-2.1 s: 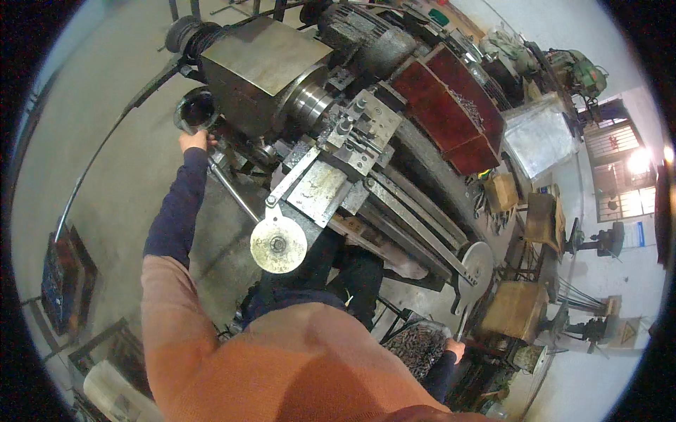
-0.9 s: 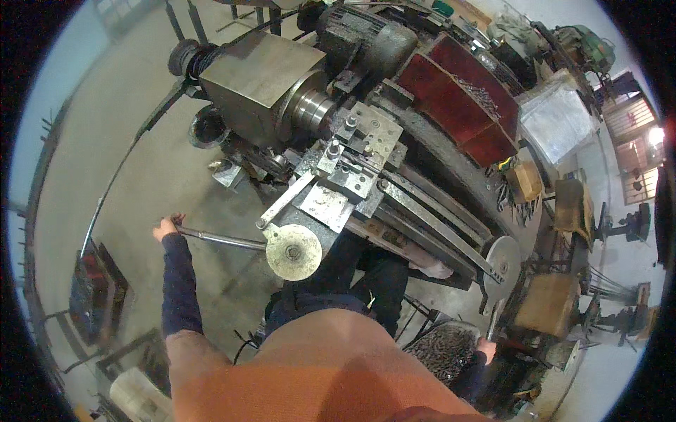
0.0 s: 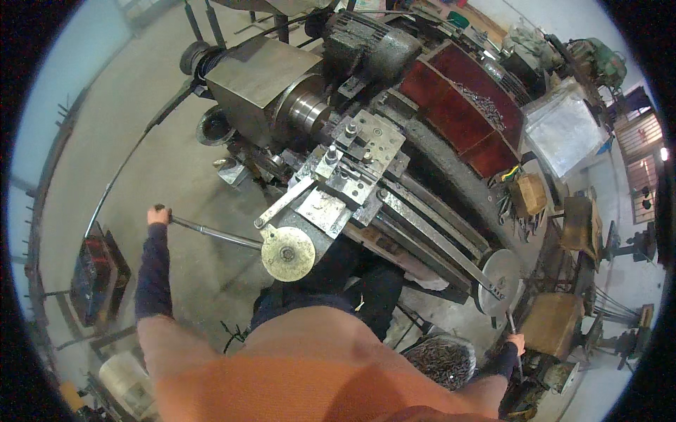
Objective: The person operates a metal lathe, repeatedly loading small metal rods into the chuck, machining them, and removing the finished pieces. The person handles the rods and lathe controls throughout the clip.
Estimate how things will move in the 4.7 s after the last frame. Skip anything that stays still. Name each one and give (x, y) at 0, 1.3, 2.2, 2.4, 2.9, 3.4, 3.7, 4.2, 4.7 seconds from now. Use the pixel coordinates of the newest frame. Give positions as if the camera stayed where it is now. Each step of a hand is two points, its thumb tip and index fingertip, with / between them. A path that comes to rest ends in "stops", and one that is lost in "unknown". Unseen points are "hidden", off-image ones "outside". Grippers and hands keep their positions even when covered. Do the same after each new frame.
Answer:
long curved steel clamping lever: (142, 137) (150, 131) (114, 202) (114, 202) (136, 172) (156, 178) (135, 150) (151, 144) (151, 144)
steel feed lever with grey disc: (513, 327) (507, 355) (507, 355) (507, 355) (507, 355) (507, 355) (507, 355) (507, 355) (517, 314)
small hollow metal rod: (327, 123) (327, 123) (321, 157) (338, 171) (342, 119) (338, 123) (340, 123) (324, 131) (324, 131)
left hand: (172, 204)/(169, 205) (165, 135)/(161, 130) (277, 158)/(297, 162) (323, 170)/(331, 180) (176, 150)/(174, 143) (165, 191)/(157, 189) (127, 160)/(127, 157) (222, 160)/(218, 154) (208, 171)/(207, 164)
right hand: (509, 338)/(516, 341) (410, 152)/(408, 129) (325, 202)/(304, 177) (335, 211)/(323, 188) (342, 131)/(343, 124) (338, 132)/(341, 125) (340, 130)/(346, 127) (395, 141)/(390, 121) (513, 309)/(522, 299)

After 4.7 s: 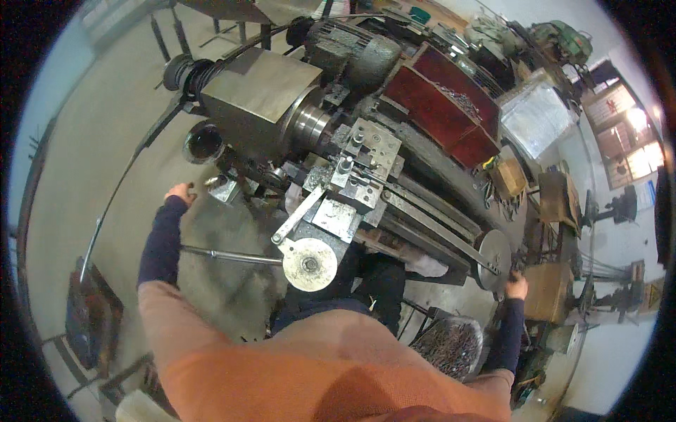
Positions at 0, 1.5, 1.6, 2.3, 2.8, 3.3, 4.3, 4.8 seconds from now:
long curved steel clamping lever: (135, 156) (135, 156) (135, 156) (135, 156) (135, 156) (135, 156) (159, 197) (154, 199)
steel feed lever with brass disc: (227, 255) (241, 240) (247, 226) (246, 225) (268, 234) stops
steel feed lever with grey disc: (511, 285) (501, 305) (499, 308) (500, 300) (513, 314) stops
small hollow metal rod: (331, 134) (331, 134) (331, 134) (331, 134) (331, 134) (331, 134) (320, 142) (392, 264)
left hand: (192, 194)/(190, 186) (188, 205)/(188, 207) (202, 186)/(201, 187) (195, 179)/(192, 179) (200, 182)/(193, 181) (227, 189)/(220, 187) (162, 228)/(146, 232) (371, 259)/(385, 243)
right hand: (506, 282)/(512, 272) (497, 317)/(502, 320) (494, 318)/(499, 321) (498, 309)/(502, 312) (475, 311)/(492, 305) (468, 310)/(475, 302) (325, 154)/(327, 141) (398, 296)/(383, 261)

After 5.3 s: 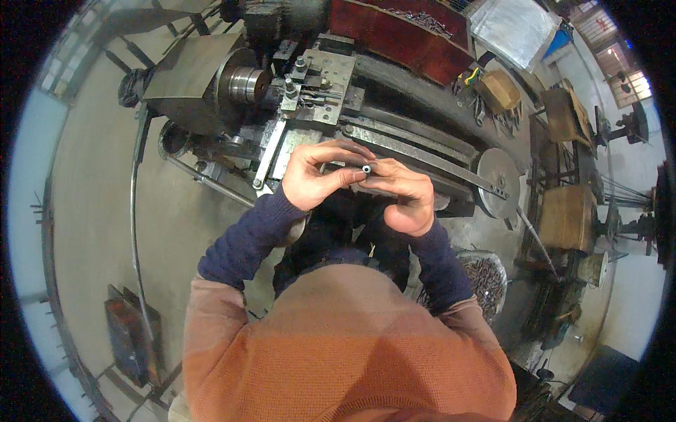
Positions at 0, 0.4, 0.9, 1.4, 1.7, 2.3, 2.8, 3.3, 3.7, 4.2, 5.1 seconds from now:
small hollow metal rod: (365, 170) (432, 42) hidden hidden hidden hidden hidden hidden hidden hidden hidden
small hollow metal rod: hidden hidden hidden hidden hidden hidden (475, 239) (402, 182) (373, 184) (305, 165) (280, 77)
left hand: (361, 174)/(368, 163) (246, 154)/(247, 148) (215, 154)/(210, 151) (211, 149)/(202, 145) (222, 148)/(216, 145) (224, 151)/(219, 149) (225, 153)/(218, 150) (321, 177)/(323, 166) (364, 194)/(358, 198) (288, 172)/(295, 181) (140, 219)/(134, 221)
right hand: (386, 217)/(368, 179) (434, 85)/(430, 52) (479, 216)/(484, 199) (472, 268)/(477, 263) (467, 255)/(470, 255) (468, 255)/(476, 254) (470, 248)/(475, 236) (417, 231)/(408, 198) (389, 232)/(369, 202) (335, 192)/(301, 180) (280, 85)/(277, 80)

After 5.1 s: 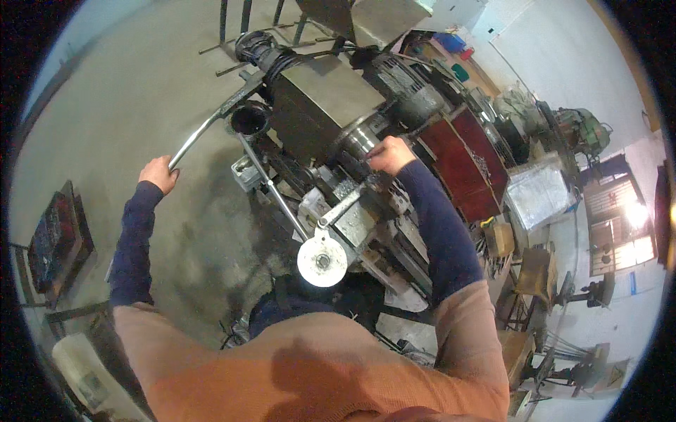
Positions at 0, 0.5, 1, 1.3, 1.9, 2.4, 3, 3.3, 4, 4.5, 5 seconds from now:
long curved steel clamping lever: (177, 157) (156, 114) (166, 110) stops
steel feed lever with brass disc: (274, 190) (274, 190) (274, 190) (274, 190) (279, 207) (276, 208) (266, 199) (249, 229) (246, 229) (238, 233) (238, 233)
steel feed lever with grey disc: (480, 361) (480, 361) (480, 361) (476, 350) (456, 356) (454, 354) (468, 355) (460, 355) (457, 355) (476, 356) (481, 361)
steel lathe tool slide: (389, 192) (389, 192) (389, 192) (389, 192) (404, 181) (399, 180) (391, 179) (387, 188) (378, 187) (386, 195) (392, 192)
left hand: (174, 171)/(166, 167) (147, 120)/(147, 113) (230, 160)/(227, 157) (219, 157)/(217, 150) (251, 148)/(249, 146) (247, 147)/(242, 146) (232, 146)/(231, 150) (191, 188)/(189, 192) (181, 194)/(181, 193) (190, 169)/(184, 159) (240, 169)/(234, 165)
right hand: (373, 164)/(370, 156) (377, 168)/(375, 159) (461, 287)/(466, 275) (467, 345)/(475, 339) (445, 370)/(449, 376) (443, 368)/(447, 373) (464, 357)/(469, 362) (452, 364)/(457, 370) (450, 365)/(452, 373) (472, 355)/(477, 357) (455, 357)/(462, 355)

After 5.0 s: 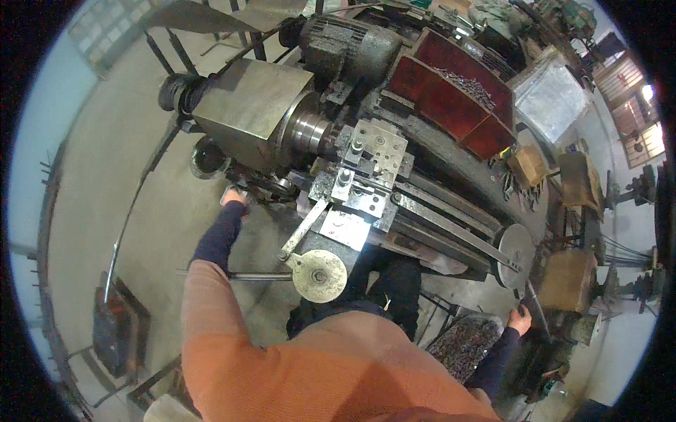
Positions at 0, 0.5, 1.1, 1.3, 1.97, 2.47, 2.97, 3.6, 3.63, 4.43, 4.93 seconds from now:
long curved steel clamping lever: (142, 185) (142, 185) (162, 227) (147, 246) (147, 246) (147, 246) (160, 223) (136, 195) stops
steel feed lever with grey disc: (537, 304) (537, 304) (537, 304) (537, 304) (537, 304) (537, 304) (537, 304) (537, 304) (537, 304) (534, 296) (513, 309)
small hollow metal rod: (332, 139) (332, 139) (332, 135) (311, 178) (325, 193) (334, 136) stops
left hand: (238, 194)/(231, 194) (169, 180)/(164, 178) (172, 250)/(160, 252) (238, 207)/(251, 204) (318, 192)/(325, 195) (184, 185)/(182, 179) (161, 242)/(153, 241) (190, 193)/(184, 187) (208, 198)/(202, 193) (184, 252)/(181, 251) (178, 245)/(178, 241)
right hand: (514, 310)/(521, 305) (423, 156)/(415, 132) (335, 143)/(333, 135) (342, 211)/(316, 195) (344, 229)/(328, 211) (341, 146)/(341, 139) (334, 144)/(340, 137) (373, 151)/(366, 133) (385, 155)/(378, 134) (529, 301)/(532, 302) (503, 325)/(510, 326)

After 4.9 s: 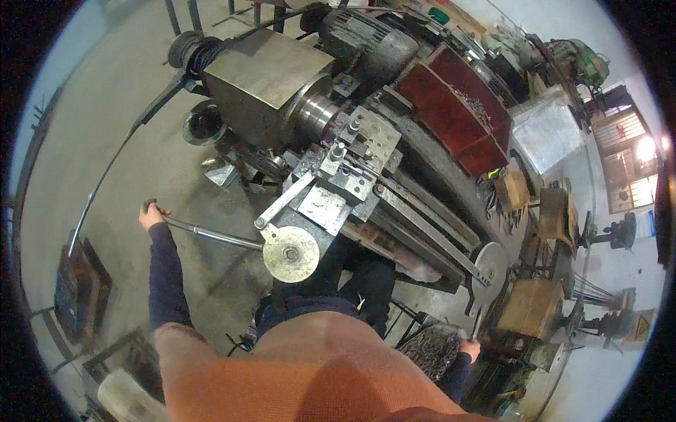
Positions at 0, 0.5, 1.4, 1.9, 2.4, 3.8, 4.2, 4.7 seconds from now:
steel feed lever with brass disc: (211, 234) (217, 237) (247, 205) (238, 198) stops
steel feed lever with grey disc: (476, 325) (483, 320) (480, 320) (503, 318) (506, 327) stops
steel lathe tool slide: (359, 155) (359, 155) (370, 142) stops
small hollow metal rod: (335, 127) (335, 127) (335, 127) (335, 127) (335, 127) (348, 185) (395, 251) (389, 245)
left hand: (151, 204)/(152, 200) (161, 208)/(163, 209) (203, 147)/(206, 149) (195, 148)/(194, 151) (233, 168)/(223, 166) (225, 199)/(231, 183) (388, 254)/(402, 245) (383, 252)/(393, 241)
right hand: (465, 339)/(471, 341) (475, 334)/(481, 339) (473, 334)/(479, 340) (493, 315)/(503, 315) (468, 311)/(476, 308) (371, 230)/(354, 206) (396, 298)/(391, 259) (390, 283)/(389, 256)

